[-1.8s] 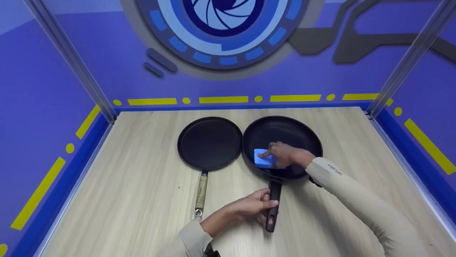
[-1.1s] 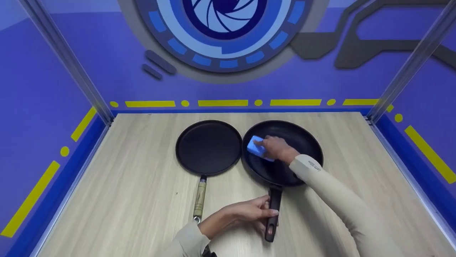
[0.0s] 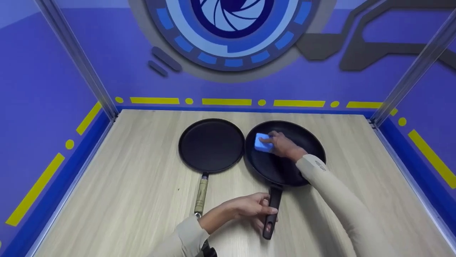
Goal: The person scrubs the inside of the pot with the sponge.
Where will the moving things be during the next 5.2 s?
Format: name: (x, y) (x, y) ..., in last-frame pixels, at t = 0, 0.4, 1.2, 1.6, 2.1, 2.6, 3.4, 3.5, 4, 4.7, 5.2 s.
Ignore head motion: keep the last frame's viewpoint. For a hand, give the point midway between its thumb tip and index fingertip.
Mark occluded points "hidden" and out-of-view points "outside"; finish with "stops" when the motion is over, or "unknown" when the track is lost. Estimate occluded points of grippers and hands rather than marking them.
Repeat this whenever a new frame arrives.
blue sponge: (266, 143) (273, 144) (268, 159) (269, 136) (301, 133) (317, 167) (266, 168) (262, 163) (261, 144) (278, 149) (276, 164)
right hand: (268, 147) (274, 148) (268, 163) (270, 142) (305, 135) (320, 169) (261, 166) (259, 162) (261, 148) (278, 153) (277, 169)

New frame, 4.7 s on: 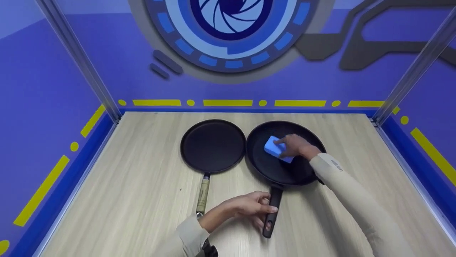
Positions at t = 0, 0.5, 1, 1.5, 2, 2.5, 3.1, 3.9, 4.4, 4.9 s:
blue sponge: (279, 149) (277, 164) (280, 144) (279, 158) (278, 165) (277, 138) (277, 150) (278, 166) (284, 138) (289, 160)
right hand: (279, 153) (278, 169) (282, 147) (279, 160) (278, 168) (280, 141) (279, 154) (281, 167) (287, 139) (291, 163)

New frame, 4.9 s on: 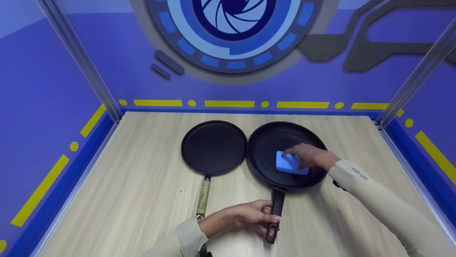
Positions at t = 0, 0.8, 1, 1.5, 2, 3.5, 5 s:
blue sponge: (291, 163) (289, 171) (290, 160) (292, 148) (294, 164) (280, 167) (295, 166)
right hand: (293, 166) (291, 174) (291, 162) (294, 150) (293, 165) (278, 170) (293, 170)

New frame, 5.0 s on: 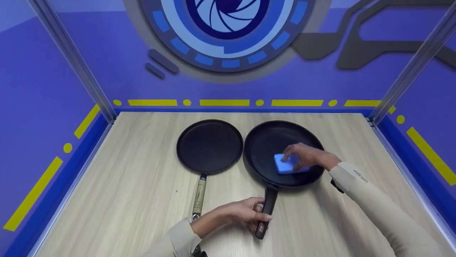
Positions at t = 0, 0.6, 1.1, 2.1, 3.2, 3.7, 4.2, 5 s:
blue sponge: (290, 163) (284, 140) (275, 163) (283, 151) (277, 171) (294, 152) (285, 168) (294, 154)
right hand: (289, 167) (283, 143) (273, 167) (284, 156) (278, 172) (293, 156) (285, 169) (296, 156)

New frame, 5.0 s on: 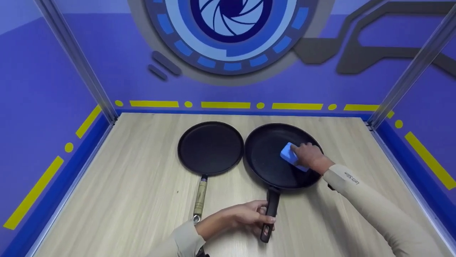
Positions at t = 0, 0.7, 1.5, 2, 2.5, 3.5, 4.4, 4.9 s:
blue sponge: (294, 156) (282, 171) (293, 151) (282, 174) (279, 175) (260, 147) (315, 140) (319, 149)
right hand: (296, 159) (285, 173) (294, 154) (282, 176) (277, 178) (262, 151) (311, 142) (315, 149)

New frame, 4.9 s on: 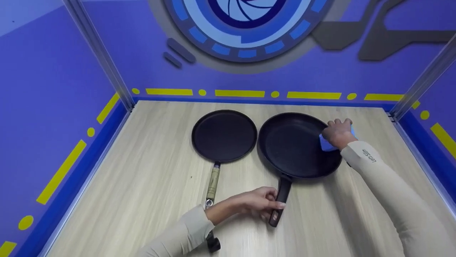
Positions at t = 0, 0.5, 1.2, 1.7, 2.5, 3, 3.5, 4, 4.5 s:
blue sponge: (336, 139) (333, 158) (298, 170) (279, 161) (280, 136) (284, 136) (283, 155) (285, 158) (294, 132)
right hand: (331, 139) (335, 158) (294, 171) (278, 161) (280, 138) (284, 138) (282, 158) (284, 160) (294, 135)

